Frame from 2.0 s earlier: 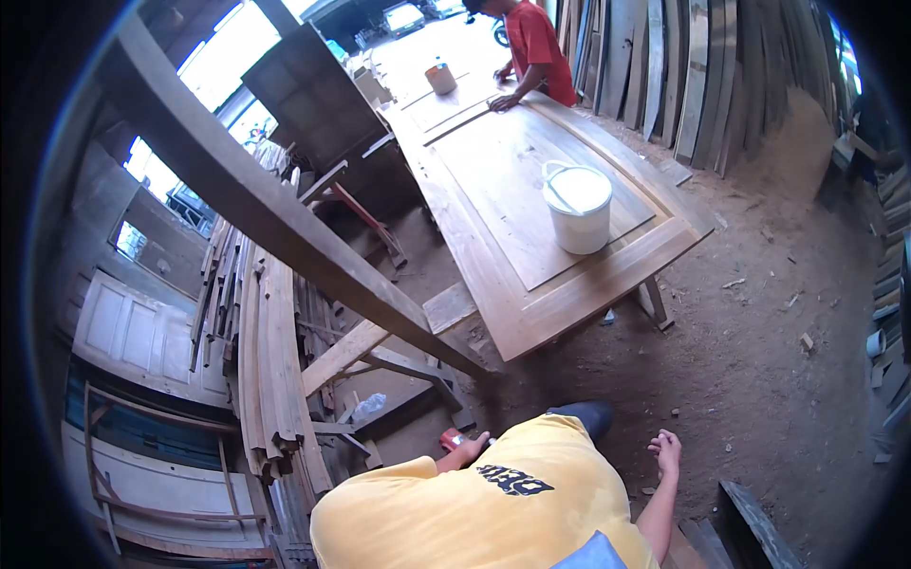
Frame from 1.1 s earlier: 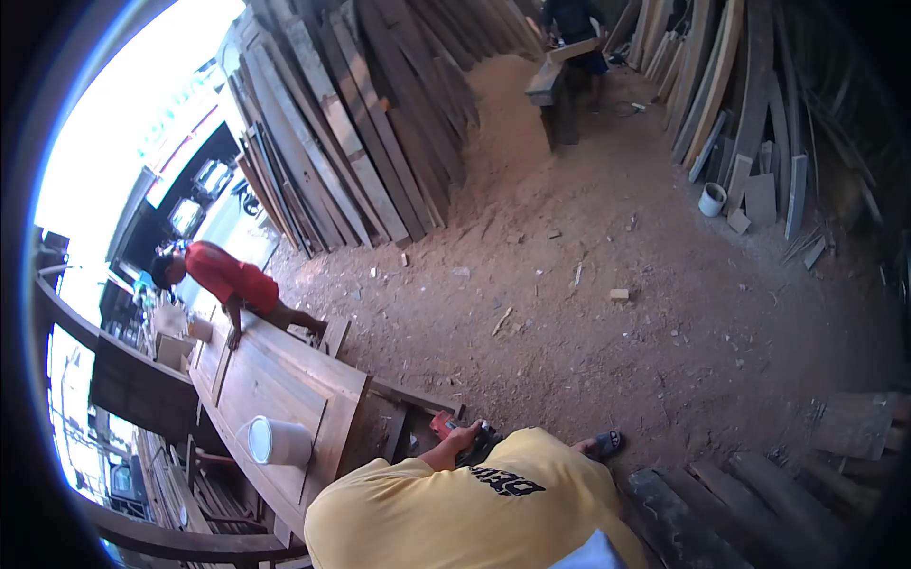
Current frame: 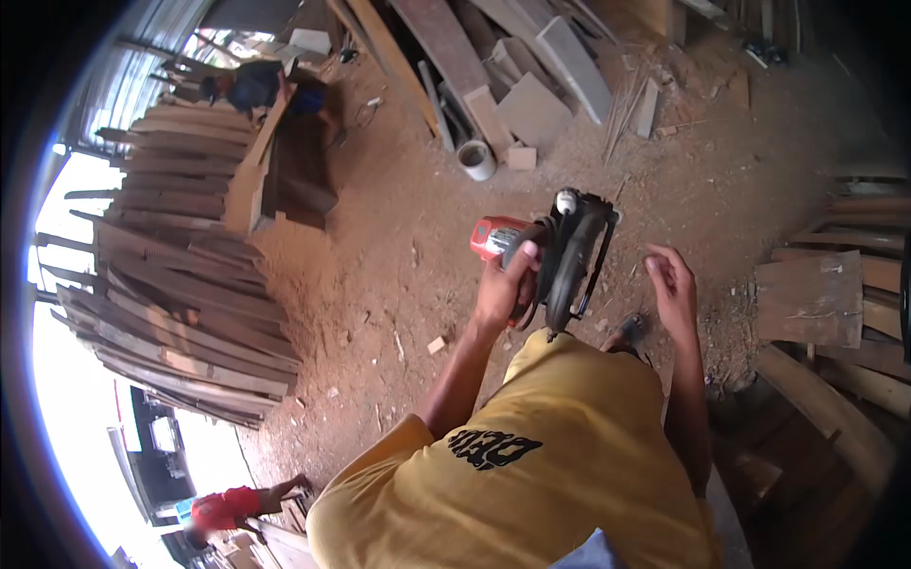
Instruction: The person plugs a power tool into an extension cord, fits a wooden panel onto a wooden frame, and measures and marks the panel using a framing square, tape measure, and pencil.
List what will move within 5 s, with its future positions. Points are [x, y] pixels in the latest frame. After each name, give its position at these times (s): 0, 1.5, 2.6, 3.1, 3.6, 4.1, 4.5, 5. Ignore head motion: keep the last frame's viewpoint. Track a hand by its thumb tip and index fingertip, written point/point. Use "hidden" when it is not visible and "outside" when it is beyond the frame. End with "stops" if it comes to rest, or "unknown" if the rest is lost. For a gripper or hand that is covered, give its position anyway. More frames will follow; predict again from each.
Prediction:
red and black circular saw: [548, 253] [794, 33] [761, 4] hidden outside outside outside outside
black power cord with white plug: hidden [805, 89] hidden [793, 31] outside outside outside outside
left hand: [530, 245]/[532, 267] [795, 32]/[793, 36] outside unknown
right hand: [654, 263]/[648, 251] [802, 80]/[802, 82] unknown

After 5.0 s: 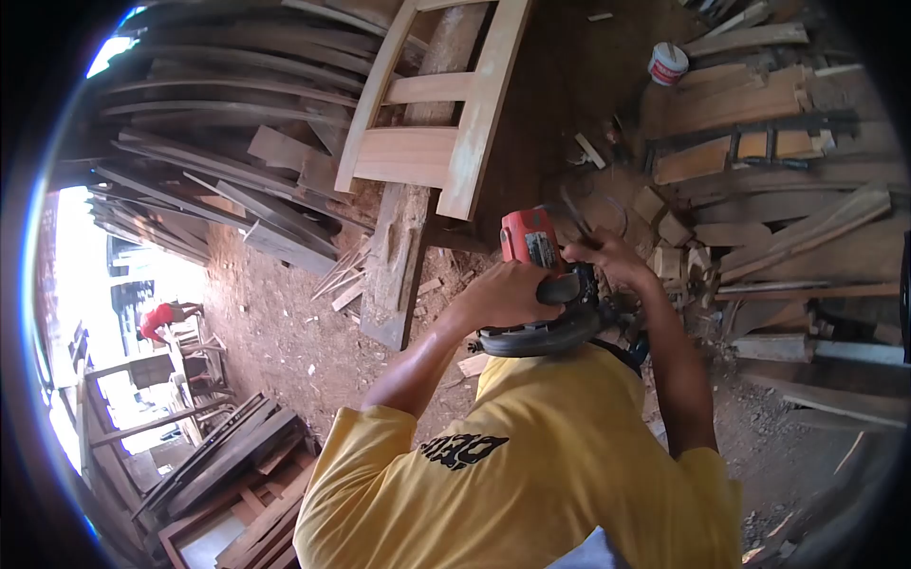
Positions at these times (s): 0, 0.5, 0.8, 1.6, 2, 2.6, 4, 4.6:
red and black circular saw: [541, 282] [561, 112] [571, 44] [573, 63] [608, 60] [617, 25] [587, 75] [591, 78]
black power cord with white plug: [595, 239] [654, 71] [645, 128] [799, 29] [854, 149] [708, 60] [618, 96] [657, 95]
left hand: [560, 312]/[553, 280] [581, 110]/[571, 105] [547, 26]/[544, 28] [588, 45]/[579, 68] [563, 43]/[589, 49] [618, 12]/[613, 31] [606, 78]/[593, 89] [611, 74]/[594, 90]
right hand: [575, 240]/[575, 244] [641, 66]/[654, 80] [634, 132]/[652, 139] unknown

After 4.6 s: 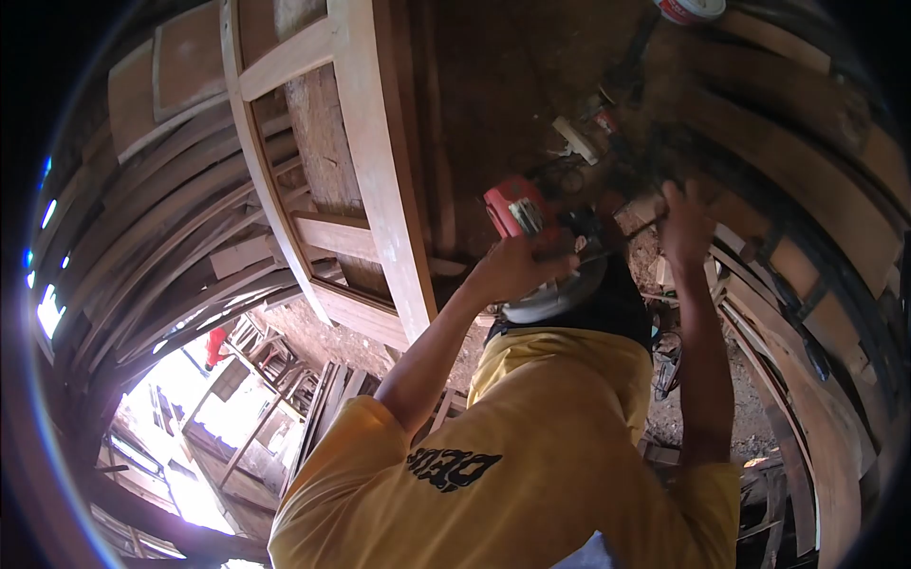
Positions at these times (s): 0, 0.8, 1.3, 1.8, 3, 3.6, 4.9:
black power cord with white plug: [666, 209] [727, 261] [687, 197] [602, 157] [537, 133] [518, 173] [527, 137]
white extension socket strip: [575, 139] [575, 139] [575, 139] [579, 144] [521, 121] [514, 118] [526, 129]
left hand: [573, 269]/[549, 253] [501, 41]/[504, 44] [559, 135]/[565, 128] [568, 142]/[576, 139] [517, 129]/[516, 113] [498, 107]/[494, 110] [508, 132]/[514, 139]
right hand: [663, 211]/[664, 192] [740, 228]/[759, 226] [674, 193]/[699, 183] [598, 160]/[609, 153] [531, 136]/[544, 130] [517, 173]/[525, 162] [513, 143]/[525, 141]

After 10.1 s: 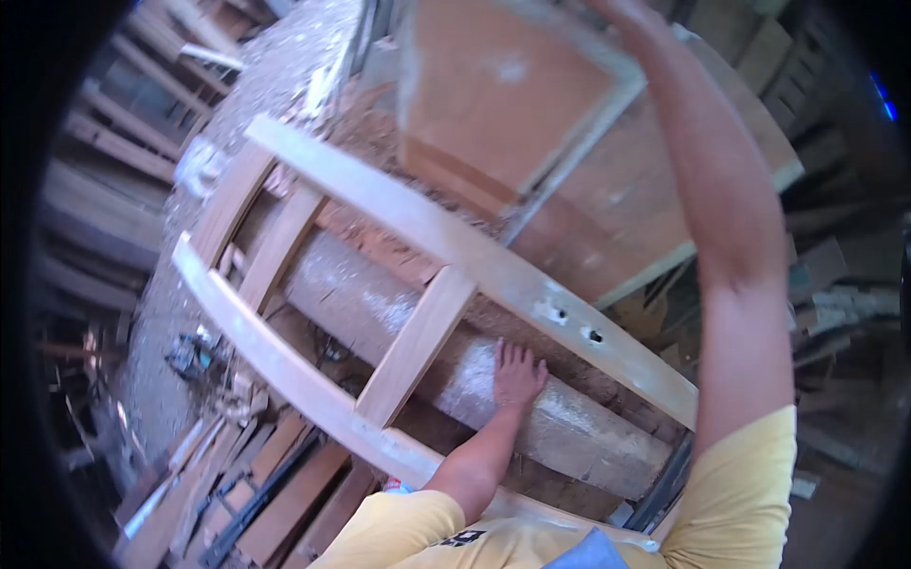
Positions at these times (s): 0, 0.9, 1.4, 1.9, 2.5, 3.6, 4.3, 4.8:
small wooden panel with pale edges: [498, 100] [469, 103] stops
large wooden panel with pale edges: [648, 192] [674, 174] [706, 230] [718, 283] [828, 497] [612, 497] [594, 481] [616, 487]
left hand: [546, 362]/[530, 352] [546, 364]/[533, 347] [553, 344]/[543, 334] [627, 180]/[620, 190] unknown
right hand: outside [742, 121]/[770, 103] [794, 242]/[815, 251] [809, 340]/[823, 346] unknown

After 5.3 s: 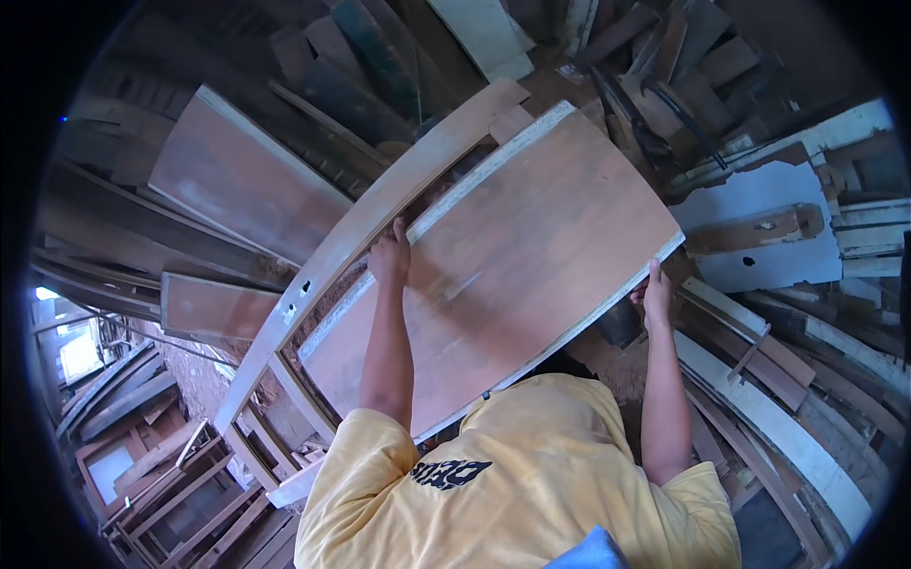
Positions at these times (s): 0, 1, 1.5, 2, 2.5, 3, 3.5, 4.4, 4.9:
large wooden panel with pale edges: [498, 270] [515, 271] [504, 262] [503, 244] [490, 246] [516, 261] stops
white wooden framing square: [743, 339] [743, 339] [743, 339] [743, 339] [743, 339] [740, 332] [821, 324] [666, 213] [618, 202]
left hand: [399, 221]/[389, 243] [495, 345]/[464, 338] [511, 366]/[478, 365] [492, 375]/[478, 370] [475, 362]/[455, 357] [523, 332]/[492, 317] [497, 296]/[478, 278] [514, 269]/[494, 252] [533, 271]/[516, 247]
right hand: [655, 260]/[638, 274] [686, 244]/[682, 228] [699, 264]/[687, 251] [697, 282]/[692, 278] [742, 341]/[747, 345] [730, 332]/[732, 342] [799, 326]/[801, 338] [686, 278]/[673, 287] [639, 283]/[624, 284]

